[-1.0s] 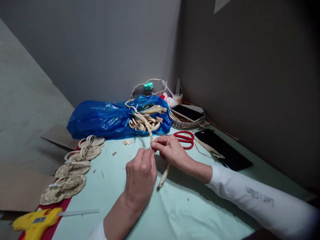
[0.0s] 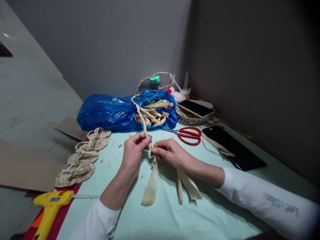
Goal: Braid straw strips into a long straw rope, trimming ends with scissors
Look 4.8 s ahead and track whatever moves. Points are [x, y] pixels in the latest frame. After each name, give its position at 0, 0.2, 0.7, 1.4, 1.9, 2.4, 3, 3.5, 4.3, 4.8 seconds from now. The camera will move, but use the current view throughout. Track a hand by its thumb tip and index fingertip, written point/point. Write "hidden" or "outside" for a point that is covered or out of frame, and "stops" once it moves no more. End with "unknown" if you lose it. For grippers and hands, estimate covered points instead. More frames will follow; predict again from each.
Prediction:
braided straw rope: [145, 126] [136, 126] [148, 126] [148, 129] [150, 128] [161, 123] [152, 128] [154, 129] [152, 128] [149, 128]
left hand: [152, 138]/[150, 138] [149, 136]/[145, 138] [163, 138]/[161, 143] [156, 141]/[156, 148] [160, 141]/[158, 146] [167, 144]/[164, 145] [156, 143]/[153, 139] [153, 145]/[154, 150] [160, 153]/[165, 153] [159, 140]/[160, 142]
right hand: [153, 150]/[158, 158] [152, 148]/[156, 155] [157, 140]/[158, 147] [163, 153]/[159, 151] [155, 143]/[161, 150] [157, 131]/[161, 137] [156, 143]/[161, 151] [158, 142]/[157, 152] [158, 141]/[159, 148] [157, 142]/[157, 141]

